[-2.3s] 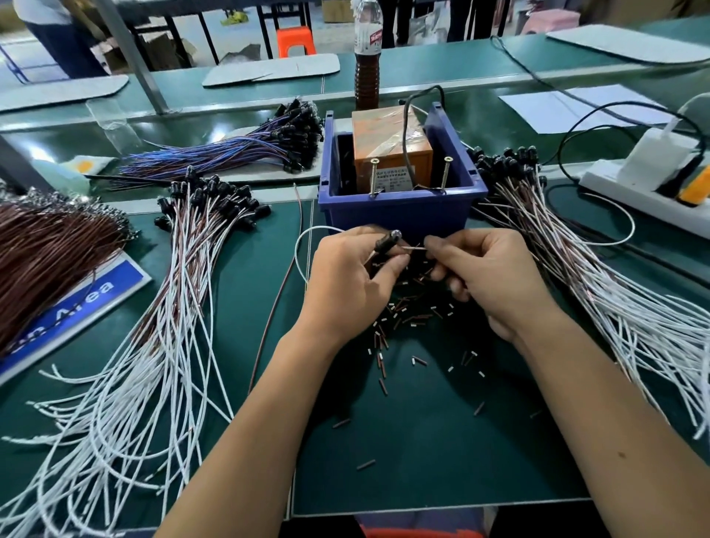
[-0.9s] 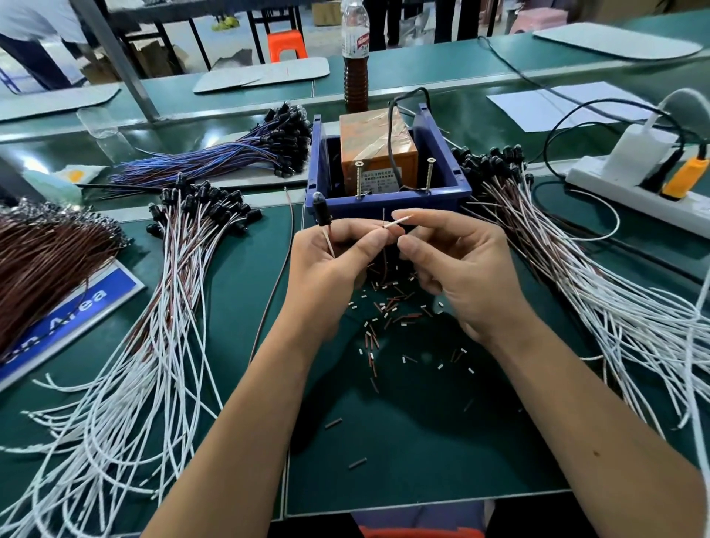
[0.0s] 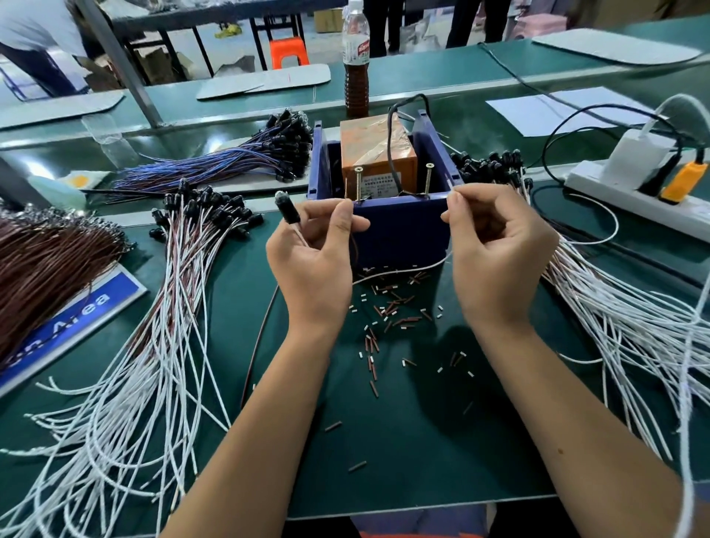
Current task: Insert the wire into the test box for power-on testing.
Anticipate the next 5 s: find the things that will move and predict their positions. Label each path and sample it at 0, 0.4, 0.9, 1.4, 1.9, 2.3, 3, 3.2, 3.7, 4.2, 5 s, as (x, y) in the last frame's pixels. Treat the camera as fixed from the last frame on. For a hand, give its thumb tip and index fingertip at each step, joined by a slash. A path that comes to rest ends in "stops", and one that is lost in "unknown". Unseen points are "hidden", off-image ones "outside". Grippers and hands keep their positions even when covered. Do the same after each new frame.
white and brown wire with small bulb: (361, 280) (367, 277) (366, 276) (366, 276) (364, 279) (450, 120) (570, 104) (621, 92) (548, 226) hidden hidden
left hand: (339, 205)/(345, 215) (350, 212)/(348, 213) (346, 211)/(350, 210) (345, 212)/(349, 209) (338, 211)/(344, 210) (502, 103)/(512, 102) (515, 60)/(581, 53) (525, 47)/(563, 84) (525, 200)/(525, 198) (510, 218)/(520, 233) (211, 263)/(191, 251)
right hand: (461, 194)/(454, 195) (452, 193)/(440, 196) (448, 193)/(438, 193) (446, 193)/(435, 191) (453, 193)/(441, 193) (587, 149)/(585, 133) (611, 127)/(584, 179) outside/(673, 138) (551, 247)/(567, 252) (523, 226)/(523, 221) (246, 304)/(250, 302)

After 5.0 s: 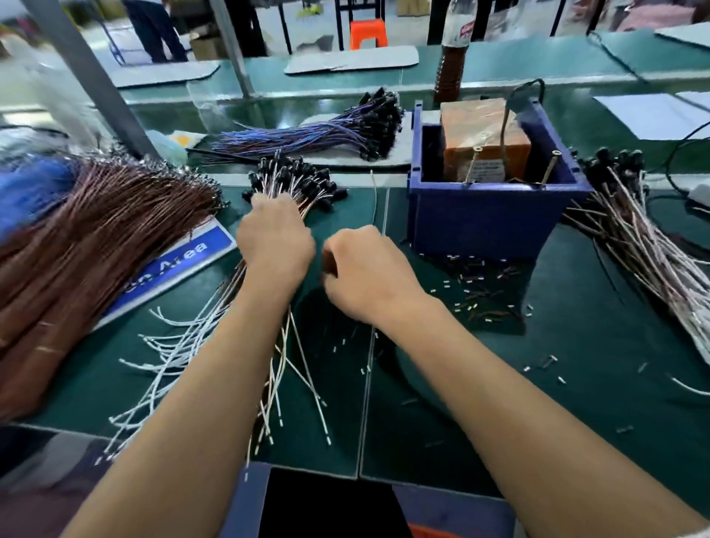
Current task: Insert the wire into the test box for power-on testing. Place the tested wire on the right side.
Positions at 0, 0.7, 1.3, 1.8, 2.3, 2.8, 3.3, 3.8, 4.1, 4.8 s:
white and brown wire with small bulb: hidden (324, 210) (369, 172) (393, 185) (418, 199) (442, 212) (450, 237) (449, 244) (451, 246) (457, 244)
left hand: (297, 229)/(281, 215) (323, 178)/(316, 172) (357, 208)/(331, 223) unknown
right hand: (332, 271)/(335, 270) (327, 207)/(327, 223) (393, 130)/(356, 148) unknown

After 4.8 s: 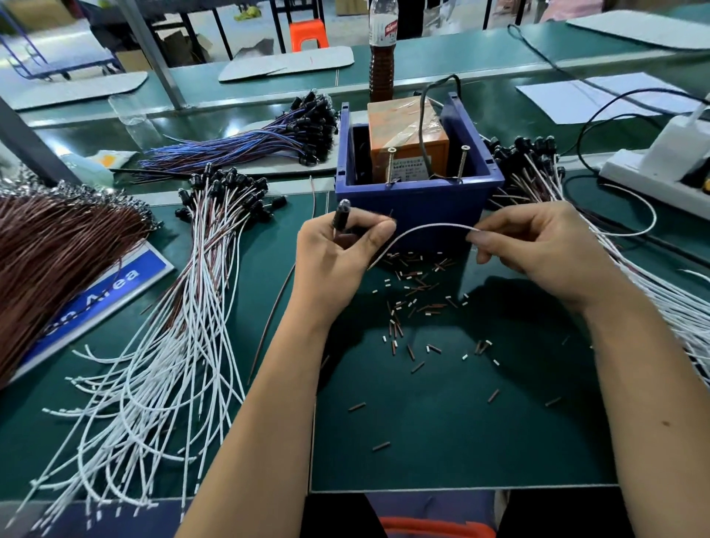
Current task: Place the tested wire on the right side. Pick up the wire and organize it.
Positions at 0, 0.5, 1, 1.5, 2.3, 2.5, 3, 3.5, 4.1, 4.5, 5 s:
white and brown wire with small bulb: (390, 244) (371, 235) (383, 243) (391, 246) (385, 245) (380, 235) (359, 232) (399, 266) (386, 279) (388, 269) (398, 266)
left hand: (390, 227)/(389, 228) (412, 245)/(410, 243) (418, 254)/(416, 252) (418, 251)/(419, 246) (417, 247)/(418, 245) (428, 237)/(432, 236) (413, 215)/(430, 219) (387, 201)/(406, 206) (385, 208)/(382, 212) (381, 194)/(380, 201) (383, 185)/(385, 191)
right hand: (471, 239)/(471, 241) (467, 238)/(466, 240) (448, 239)/(447, 246) (446, 225)/(441, 248) (451, 233)/(450, 241) (437, 239)/(444, 241) (412, 243)/(407, 215) (451, 204)/(446, 210) (487, 203)/(481, 178) (481, 205)/(480, 169) (480, 203)/(477, 171)

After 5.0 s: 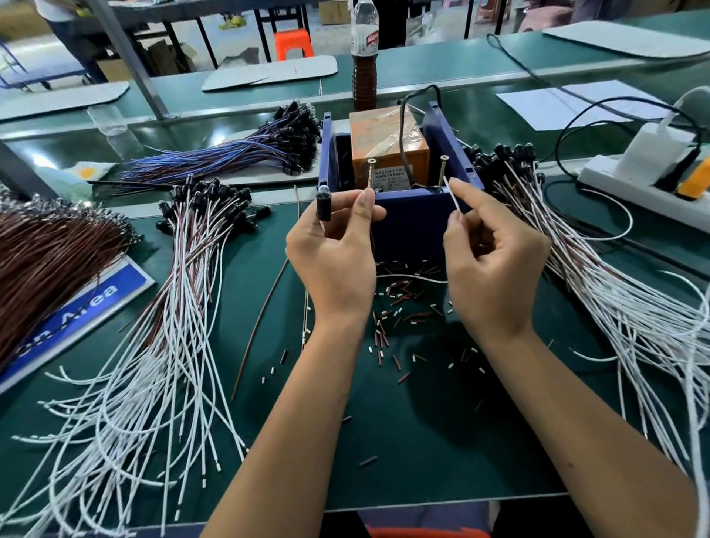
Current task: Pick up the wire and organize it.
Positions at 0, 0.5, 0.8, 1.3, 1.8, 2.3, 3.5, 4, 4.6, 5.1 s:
white and brown wire with small bulb: (382, 276) (382, 276) (383, 274) (383, 278) (384, 277) (384, 276) (390, 282) (524, 91) (623, 120) (557, 225)
left hand: (364, 196)/(366, 202) (359, 196)/(366, 201) (355, 202)/(367, 205) (358, 202)/(363, 204) (359, 201)/(368, 205) (361, 201)/(370, 206) (365, 201)/(375, 196) (539, 68)/(588, 90) outside/(595, 68) (521, 203)/(527, 191)
right hand: (461, 211)/(456, 180) (466, 211)/(452, 185) (466, 215)/(450, 191) (475, 215)/(458, 192) (474, 214)/(454, 194) (473, 215)/(454, 194) (505, 202)/(493, 182) outside (667, 175)/(645, 222) (572, 246)/(588, 258)

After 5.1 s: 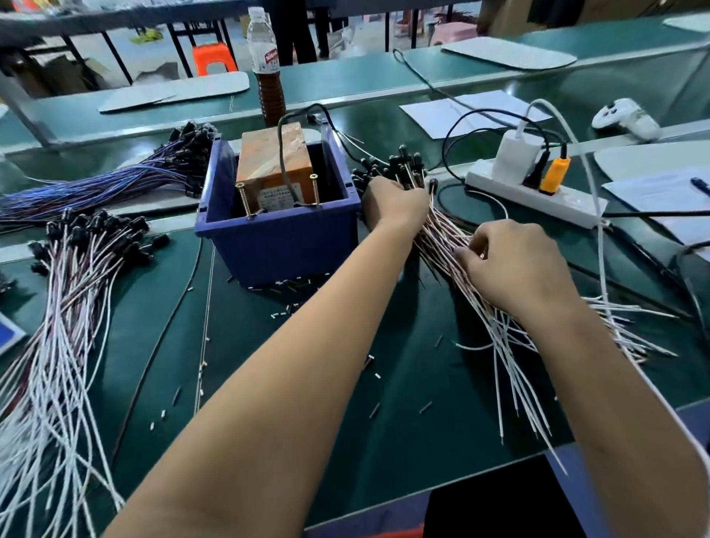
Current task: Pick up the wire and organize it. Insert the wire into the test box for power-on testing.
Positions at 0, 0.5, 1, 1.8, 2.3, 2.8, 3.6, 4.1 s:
white and brown wire with small bulb: hidden hidden hidden hidden (37, 179) (172, 218) (236, 260) (237, 294)
left hand: (411, 210)/(413, 199) (407, 242)/(418, 234) (244, 313)/(255, 317) (90, 250)/(72, 253) outside (3, 143)/(10, 186) (112, 189)/(131, 238) (180, 225)/(174, 271)
right hand: (454, 247)/(470, 256) (435, 232)/(432, 236) (253, 282)/(254, 287) (125, 336)/(134, 336) (62, 209)/(55, 218) (217, 233)/(211, 233) (286, 269)/(280, 277) (305, 262)/(304, 259)

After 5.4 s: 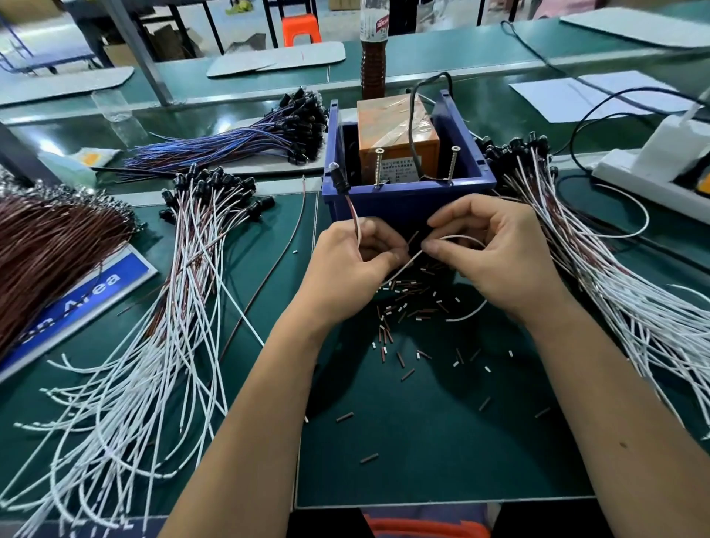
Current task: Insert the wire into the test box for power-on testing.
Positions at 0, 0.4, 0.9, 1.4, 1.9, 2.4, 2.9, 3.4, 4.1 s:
white and brown wire with small bulb: (394, 275) (398, 278) (397, 277) (387, 274) (372, 245) (363, 236) (377, 239) (360, 233) (338, 231)
left hand: (394, 257)/(402, 254) (393, 258)/(403, 254) (402, 258)/(405, 255) (396, 248)/(394, 249) (424, 277)/(421, 279) (418, 259)/(416, 258) (422, 267)/(420, 264) (409, 253)/(409, 252) (397, 228)/(394, 228)
right hand: (422, 249)/(431, 228) (421, 240)/(420, 237) (418, 239)/(418, 239) (452, 201)/(450, 206) (437, 223)/(429, 223) (427, 235)/(422, 261) (430, 244)/(430, 254) (434, 244)/(432, 248) (435, 228)/(426, 247)

